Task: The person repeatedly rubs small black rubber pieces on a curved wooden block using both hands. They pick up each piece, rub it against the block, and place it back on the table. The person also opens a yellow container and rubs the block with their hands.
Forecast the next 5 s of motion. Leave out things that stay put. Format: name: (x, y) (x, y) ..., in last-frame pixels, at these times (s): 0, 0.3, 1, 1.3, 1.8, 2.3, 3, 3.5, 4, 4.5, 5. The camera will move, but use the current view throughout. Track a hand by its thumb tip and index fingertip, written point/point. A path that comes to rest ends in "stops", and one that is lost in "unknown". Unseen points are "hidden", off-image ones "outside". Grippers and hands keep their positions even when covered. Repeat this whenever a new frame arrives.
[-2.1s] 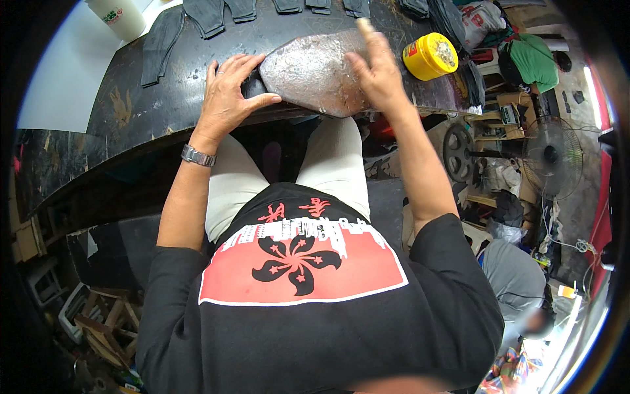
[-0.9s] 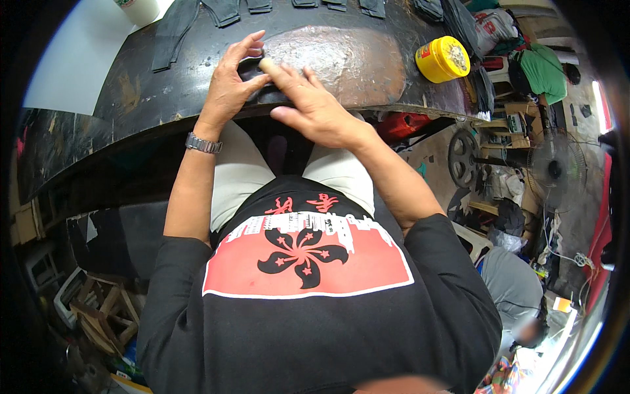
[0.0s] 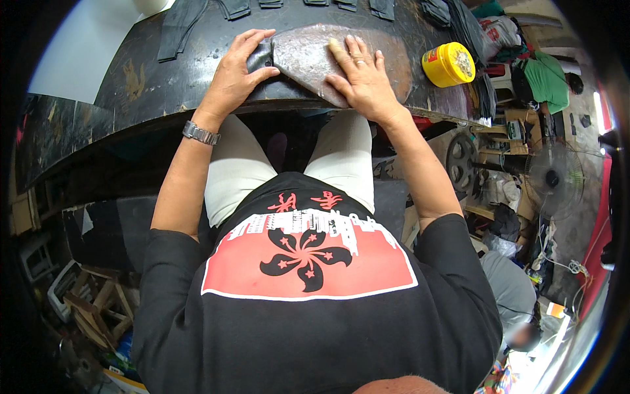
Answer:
left hand: (276, 71)/(273, 32) (273, 68)/(267, 26) (283, 80)/(273, 31) (278, 81)/(274, 35) (275, 76)/(274, 37) (274, 76)/(271, 41) (240, 54)/(244, 50) (278, 75)/(270, 36) (284, 84)/(273, 47) stops
right hand: (325, 78)/(328, 40) (287, 88)/(283, 50) (305, 82)/(321, 39) (307, 91)/(318, 47) (283, 115)/(289, 63) (317, 64)/(337, 27) (304, 77)/(325, 36) (330, 58)/(357, 25) (367, 86)/(351, 67) (435, 58)/(455, 64) (451, 80)/(459, 71)

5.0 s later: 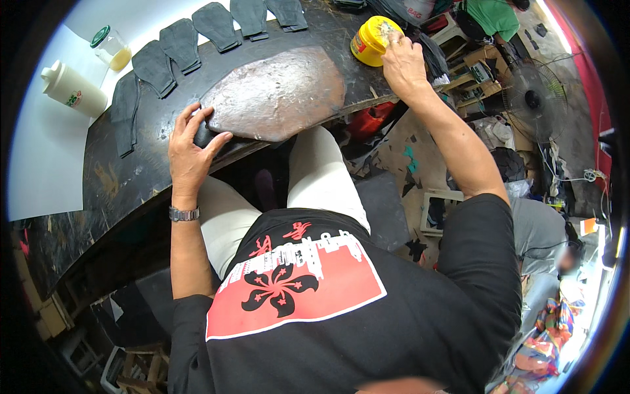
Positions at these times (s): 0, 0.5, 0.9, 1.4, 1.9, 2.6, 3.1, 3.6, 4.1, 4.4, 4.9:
yellow plastic container: (375, 41) (377, 41) (375, 40) (369, 34) (364, 32) (362, 35) (367, 37) (360, 34) stops
left hand: (227, 135)/(209, 109) (229, 134)/(210, 109) (229, 133)/(210, 110) (228, 135)/(209, 111) (229, 135)/(211, 110) (227, 134)/(210, 111) (227, 133)/(211, 111) (226, 134)/(210, 111) (223, 131)/(209, 111) (218, 128)/(209, 111) (217, 127)/(208, 111)
right hand: (387, 57)/(391, 44) (390, 65)/(385, 54) (401, 34)/(394, 30) (373, 29)/(390, 25) (368, 31)/(366, 19) (362, 36)/(362, 20) (369, 22)/(388, 26) (363, 32)/(370, 20) (373, 24)/(387, 20) (365, 34)/(375, 24) (365, 25)/(382, 21)

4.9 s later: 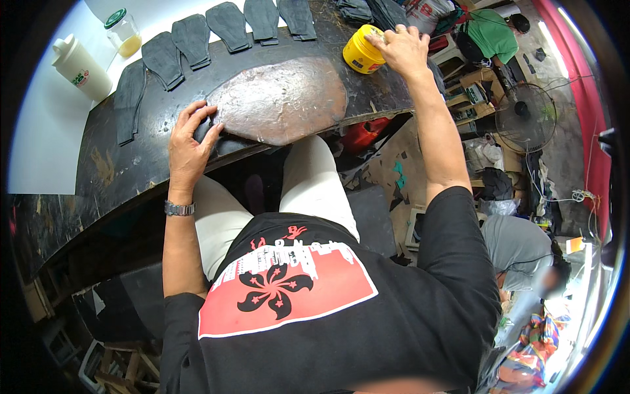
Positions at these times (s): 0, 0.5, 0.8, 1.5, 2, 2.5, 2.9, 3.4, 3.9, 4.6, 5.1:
left hand: (220, 126)/(213, 109) (225, 130)/(215, 108) (233, 135)/(211, 96) (235, 133)/(205, 89) (235, 135)/(211, 97) (217, 121)/(198, 87) (182, 113)/(181, 104) (183, 109)/(189, 105) (141, 129)/(155, 102) (160, 218)/(162, 210) (149, 253)/(157, 249)
right hand: (371, 42)/(388, 38) (379, 56)/(384, 47) (345, 50)/(362, 29) (255, 149)/(247, 106) (305, 95)/(319, 63) (273, 92)/(288, 55) (249, 176)/(226, 142) (235, 149)/(217, 118) (255, 115)/(250, 77) (168, 163)/(154, 125) (118, 218)/(96, 193)

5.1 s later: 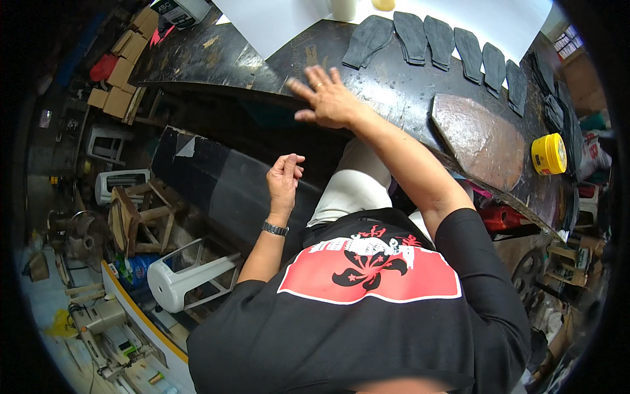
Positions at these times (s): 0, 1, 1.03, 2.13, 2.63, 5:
left hand: (292, 154)/(299, 158) (485, 148)/(485, 118) (489, 157)/(491, 128) (468, 131)/(466, 120) (467, 128)/(470, 120) unknown
right hand: (292, 108)/(289, 75) (498, 166)/(497, 126) (514, 161)/(504, 124) (536, 143)/(555, 145) (543, 146)/(556, 145) unknown

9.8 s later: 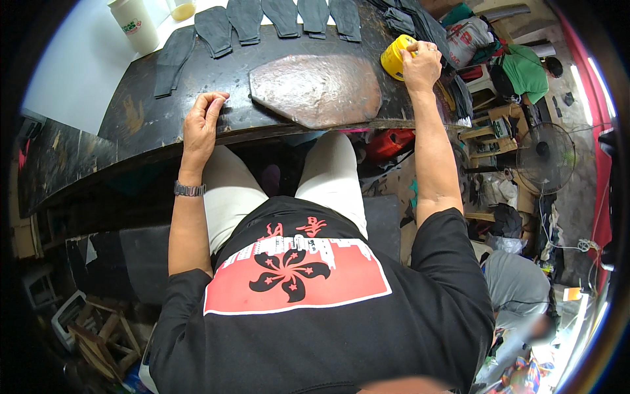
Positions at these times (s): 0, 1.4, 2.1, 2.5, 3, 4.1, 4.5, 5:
left hand: (221, 98)/(225, 98) (247, 148)/(266, 138) (269, 152)/(280, 157) (262, 148)/(270, 148) (270, 156)/(271, 154) (276, 184)/(276, 182) (271, 179)/(270, 171) (279, 181)/(279, 177)
right hand: (401, 50)/(410, 48) (254, 151)/(247, 134) (275, 135)/(265, 145) (266, 154)/(252, 161) (263, 148)/(254, 148) (247, 171)/(250, 155) (264, 151)/(264, 151) (266, 147)/(263, 145)

